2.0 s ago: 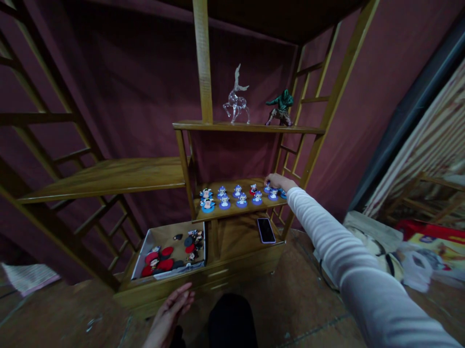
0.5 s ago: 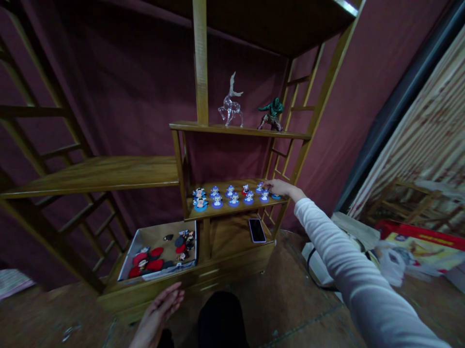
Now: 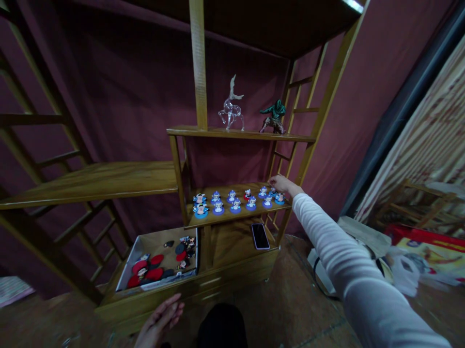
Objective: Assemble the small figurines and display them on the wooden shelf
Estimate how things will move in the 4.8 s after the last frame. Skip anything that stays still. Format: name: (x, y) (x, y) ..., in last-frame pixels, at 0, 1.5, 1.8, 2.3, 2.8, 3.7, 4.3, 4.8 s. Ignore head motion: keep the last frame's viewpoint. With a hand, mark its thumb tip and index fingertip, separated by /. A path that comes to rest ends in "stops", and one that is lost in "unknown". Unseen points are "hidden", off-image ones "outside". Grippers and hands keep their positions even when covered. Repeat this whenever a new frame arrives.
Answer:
left hand: (177, 307)/(180, 298) (177, 308)/(180, 299) (176, 306)/(181, 297) (175, 307)/(180, 298) (175, 307)/(179, 297) (173, 307)/(178, 298) (173, 308)/(177, 298) (167, 314)/(171, 302)
right hand: (272, 186)/(268, 184) (264, 194)/(259, 192) (264, 193)/(258, 192) (263, 193)/(258, 191) (263, 193)/(258, 191) (248, 195)/(245, 194) (256, 186)/(252, 184) (198, 303)/(182, 304)

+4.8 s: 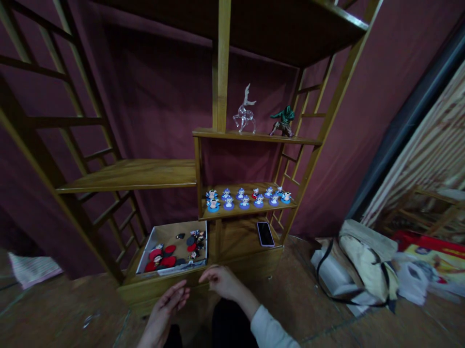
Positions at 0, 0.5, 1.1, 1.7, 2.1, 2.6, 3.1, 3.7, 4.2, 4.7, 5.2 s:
blue and white figurine: hidden hidden hidden (157, 250) (157, 250) (157, 250) (159, 249) (177, 236) (198, 238) (200, 234) (193, 236)
left hand: (185, 291)/(187, 283) (165, 296)/(168, 287) (155, 282)/(154, 277) (132, 257)/(128, 252) (129, 253)/(126, 248) (127, 253)/(124, 248) (128, 252)/(125, 247) (134, 249)/(134, 245) (164, 263)/(155, 263) (171, 251)/(169, 250) (168, 255)/(166, 246)
right hand: (211, 285)/(197, 285) (206, 295)/(191, 297) (188, 279)/(176, 284) (198, 240)/(193, 240) (173, 251)/(167, 251) (166, 257)/(161, 257) (161, 249)/(156, 249) (176, 239)/(177, 236) (197, 240)/(196, 236) (200, 236)/(200, 232) (192, 236)/(192, 233)

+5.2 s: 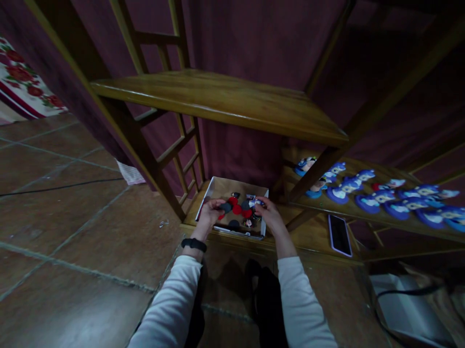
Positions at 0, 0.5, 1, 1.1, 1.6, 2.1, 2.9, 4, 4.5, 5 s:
blue and white figurine: (255, 203) (253, 201) (254, 200) (253, 200) (242, 198) (240, 201) (237, 203) (230, 204) (233, 202) (234, 207)
red round figurine base: hidden (218, 214) (220, 213) (220, 213) (230, 202) (230, 202) (231, 204) (227, 212) (230, 212) (233, 215)
left hand: (226, 213)/(225, 202) (212, 201)/(211, 198) (219, 219)/(220, 209) (219, 218)/(219, 206) (228, 206)/(229, 200) (229, 204)/(231, 200) (231, 203)/(232, 203) (229, 208)/(227, 209) (231, 208)/(227, 206) (235, 211)/(229, 209)
right hand: (256, 204)/(255, 199) (255, 203)/(253, 199) (254, 203)/(253, 198) (254, 202)/(253, 197) (244, 202)/(242, 194) (241, 204)/(240, 195) (242, 206)/(237, 197) (234, 210)/(233, 196) (232, 210)/(233, 206) (234, 212)/(233, 210)

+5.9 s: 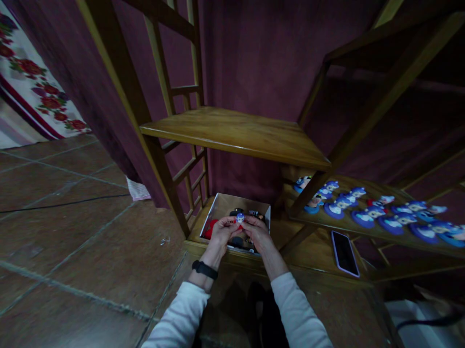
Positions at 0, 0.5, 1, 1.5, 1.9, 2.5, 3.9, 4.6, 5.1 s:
white cat figurine on red base: (380, 202) (380, 202) (380, 202) (380, 202) (380, 202) (380, 202) (380, 202) (382, 199) outside
blue and white figurine: (240, 218) (243, 217) (241, 215) (242, 223) (243, 224) (239, 216) (223, 236) (227, 260) (223, 268)
red round figurine base: (239, 226) (243, 212) (241, 222) (241, 216) (242, 219) (239, 225) (226, 245) (230, 268) (226, 277)
left hand: (242, 224)/(237, 220) (241, 220)/(240, 208) (240, 220)/(239, 216) (241, 218)/(240, 214) (241, 221)/(241, 218) (240, 224)/(238, 218) (225, 248)/(223, 243) (233, 272)/(226, 263) (232, 280)/(227, 268)
right hand: (242, 223)/(240, 217) (246, 220)/(248, 205) (245, 220)/(243, 212) (248, 218)/(245, 211) (247, 219)/(244, 216) (241, 223)/(241, 218) (297, 281)/(285, 270) (398, 204)/(389, 196) unknown

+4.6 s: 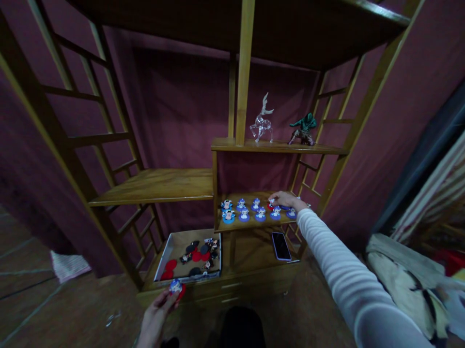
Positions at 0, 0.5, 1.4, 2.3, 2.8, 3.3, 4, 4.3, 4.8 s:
white cat figurine on red base: (272, 204) (227, 213) (188, 185) stops
blue and white figurine: (176, 287) (170, 293) (164, 296) (210, 279) (214, 289) (195, 302) (194, 314) stops
red round figurine base: (179, 293) (173, 299) (167, 302) (210, 295) (207, 294) (196, 312) (194, 303) (193, 305) (194, 317)
left hand: (181, 294)/(176, 292) (176, 297)/(175, 294) (169, 302)/(168, 297) (214, 291)/(209, 278) (214, 298)/(209, 285) (198, 314)/(195, 298) (191, 317)/(191, 301) (190, 312)/(191, 304) (192, 314)/(194, 311)
right hand: (273, 205)/(269, 202) (230, 211)/(221, 203) (189, 234)/(177, 223) (211, 291)/(212, 281) (212, 299)/(210, 281) (199, 307)/(198, 297) (199, 305)/(198, 297) (199, 305)/(198, 298) (198, 311)/(197, 306)

